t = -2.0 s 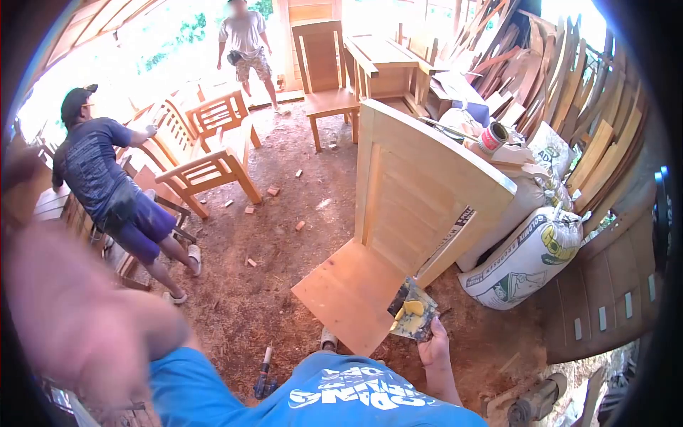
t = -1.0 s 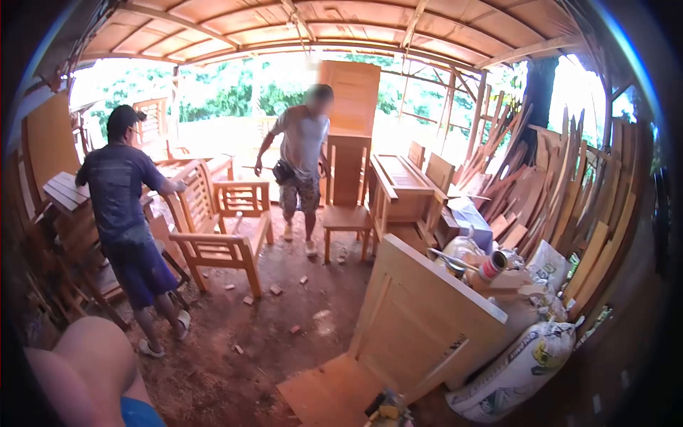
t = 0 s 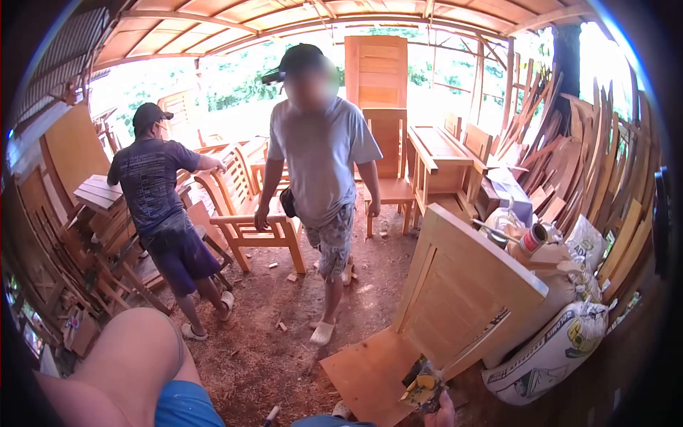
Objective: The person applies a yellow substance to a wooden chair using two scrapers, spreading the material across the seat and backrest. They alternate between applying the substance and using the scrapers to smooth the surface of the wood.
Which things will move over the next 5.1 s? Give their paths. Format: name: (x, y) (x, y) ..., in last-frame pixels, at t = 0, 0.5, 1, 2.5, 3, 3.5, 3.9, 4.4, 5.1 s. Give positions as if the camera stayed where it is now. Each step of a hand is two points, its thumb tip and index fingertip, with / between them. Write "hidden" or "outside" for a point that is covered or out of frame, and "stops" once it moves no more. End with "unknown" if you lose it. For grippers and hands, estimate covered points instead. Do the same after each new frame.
metal scraper loaded with yellow putty: (424, 388) (423, 387) (424, 387) (422, 386) (421, 385) (420, 385) (443, 381) (445, 379) (444, 386)
dark flat metal scraper: (413, 373) (412, 372) (412, 374) (411, 371) (406, 371) (410, 366) (400, 372) (408, 383) (412, 391)
right hand: (443, 394)/(435, 385) (445, 390)/(434, 380) (446, 392)/(437, 383) (445, 390)/(438, 378) (445, 389)/(436, 381) (442, 388)/(434, 381) (462, 388)/(460, 379) (456, 387)/(465, 378) (451, 393)/(460, 385)

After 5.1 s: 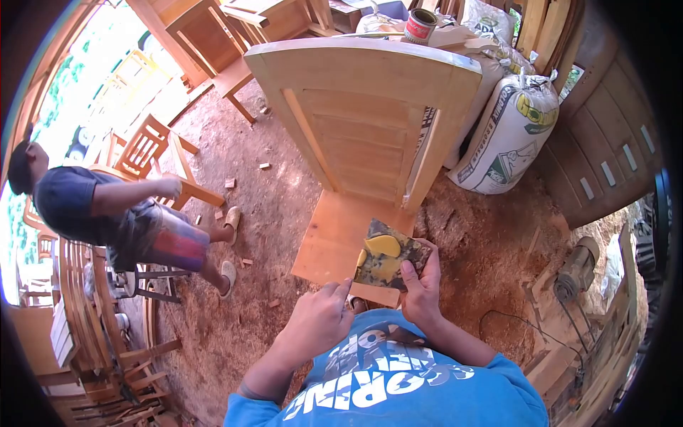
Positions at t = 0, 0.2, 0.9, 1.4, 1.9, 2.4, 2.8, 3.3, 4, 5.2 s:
metal scraper loaded with yellow putty: (388, 256) (388, 261) (396, 264) (401, 269) (406, 276) (402, 274) (405, 272) (407, 276) (443, 271) (432, 277)
dark flat metal scraper: (348, 292) (348, 298) (339, 297) (341, 278) (352, 290) (341, 298) (347, 299) (352, 280) (388, 222) (393, 211)
left hand: (344, 311)/(348, 281) (343, 309)/(350, 291) (343, 307)/(350, 288) (346, 312)/(363, 284) (337, 307)/(361, 280) (333, 314)/(353, 284) (338, 318)/(357, 291) (347, 313)/(375, 290) (380, 230)/(394, 218) (395, 222)/(406, 211)
right hand: (404, 262)/(411, 242) (407, 263)/(414, 244) (411, 267)/(417, 250) (414, 273)/(420, 257) (417, 278)/(421, 264) (416, 276)/(419, 260) (420, 275)/(424, 257) (419, 281)/(425, 263) (454, 275)/(456, 270) (441, 278)/(443, 278)

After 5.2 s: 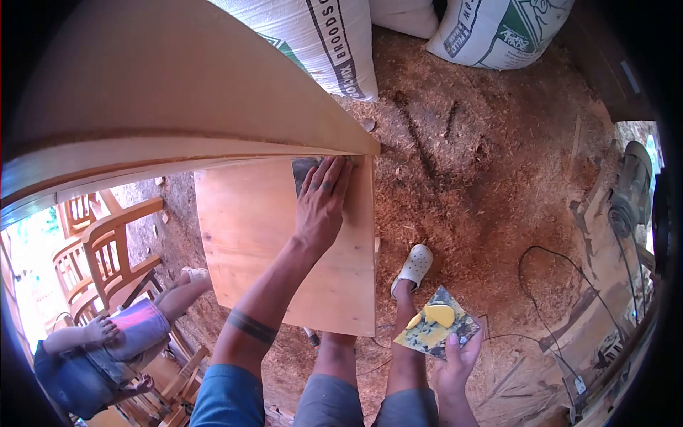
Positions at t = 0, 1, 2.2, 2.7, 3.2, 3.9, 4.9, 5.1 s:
metal scraper loaded with yellow putty: (437, 325) (447, 326) (445, 295) (444, 308) (441, 310) (441, 322) (433, 329) (432, 328)
dark flat metal scraper: (316, 174) (325, 175) (381, 326) (354, 319) (364, 331) (310, 188) stops
left hand: (331, 196)/(348, 163) (344, 197)/(355, 165) (368, 336)/(404, 315) (342, 336)/(360, 309) (348, 350)/(382, 330) (315, 215)/(340, 183) (307, 206)/(337, 176) (305, 207)/(334, 178)
right hand: (455, 334)/(463, 315) (464, 335)/(472, 316) (464, 309)/(474, 283) (463, 322)/(474, 294) (461, 324)/(467, 298) (458, 334)/(468, 312) (450, 340)/(460, 318) (448, 341)/(459, 318)

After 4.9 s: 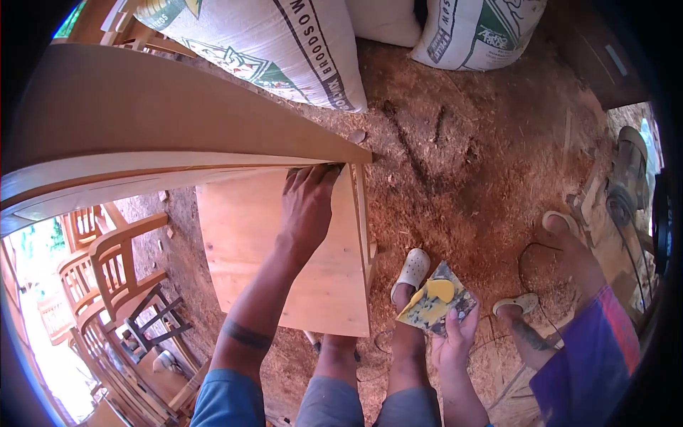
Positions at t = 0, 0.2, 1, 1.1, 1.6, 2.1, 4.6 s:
metal scraper loaded with yellow putty: (438, 301) (437, 301) (430, 302) (431, 301) (422, 300) (423, 301) hidden
dark flat metal scraper: (316, 173) (313, 177) (293, 200) (286, 198) (300, 177) (300, 176) hidden
left hand: (315, 191)/(340, 164) (312, 193)/(337, 166) (294, 219)/(314, 191) (289, 221)/(305, 191) (307, 196)/(318, 170) (309, 189)/(319, 167) unknown
right hand: (455, 310)/(462, 290) (453, 310)/(461, 290) (447, 311)/(456, 290) (447, 310)/(457, 289) (438, 309)/(449, 290) (440, 311)/(450, 290) unknown

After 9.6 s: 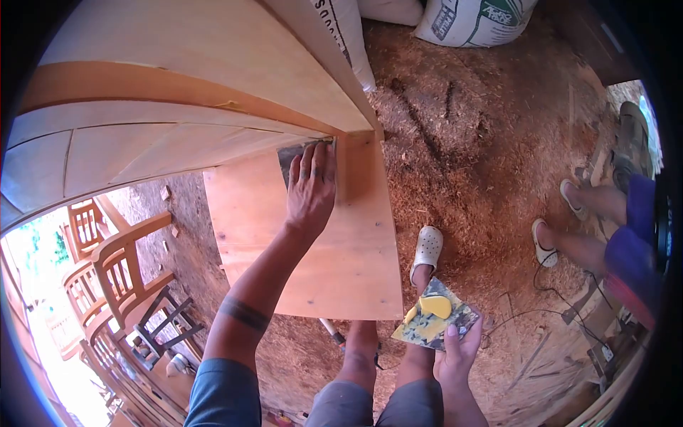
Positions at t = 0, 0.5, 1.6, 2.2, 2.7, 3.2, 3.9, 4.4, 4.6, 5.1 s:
metal scraper loaded with yellow putty: (435, 316) (433, 310) (438, 317) (440, 320) (439, 319) (437, 318) (478, 303) (481, 276) (458, 277) (389, 323)
dark flat metal scraper: (305, 159) (307, 159) (306, 144) (307, 145) (302, 148) (299, 164) (307, 151) (344, 221) (380, 311) (296, 355)
left hand: (325, 178)/(327, 145) (316, 179)/(330, 144) (291, 163)/(323, 136) (301, 159)/(326, 133) (289, 168)/(316, 138) (291, 174)/(306, 153) (313, 149)/(313, 145) (335, 227)/(339, 200) (372, 327)/(385, 287) (297, 388)/(315, 362)
right hand: (453, 326)/(460, 307) (450, 319)/(454, 301) (455, 327)/(460, 308) (458, 328)/(462, 309) (457, 328)/(460, 310) (455, 328)/(459, 309) (492, 309)/(494, 291) (501, 286)/(501, 262) (484, 287)/(485, 254) (409, 336)/(419, 303)

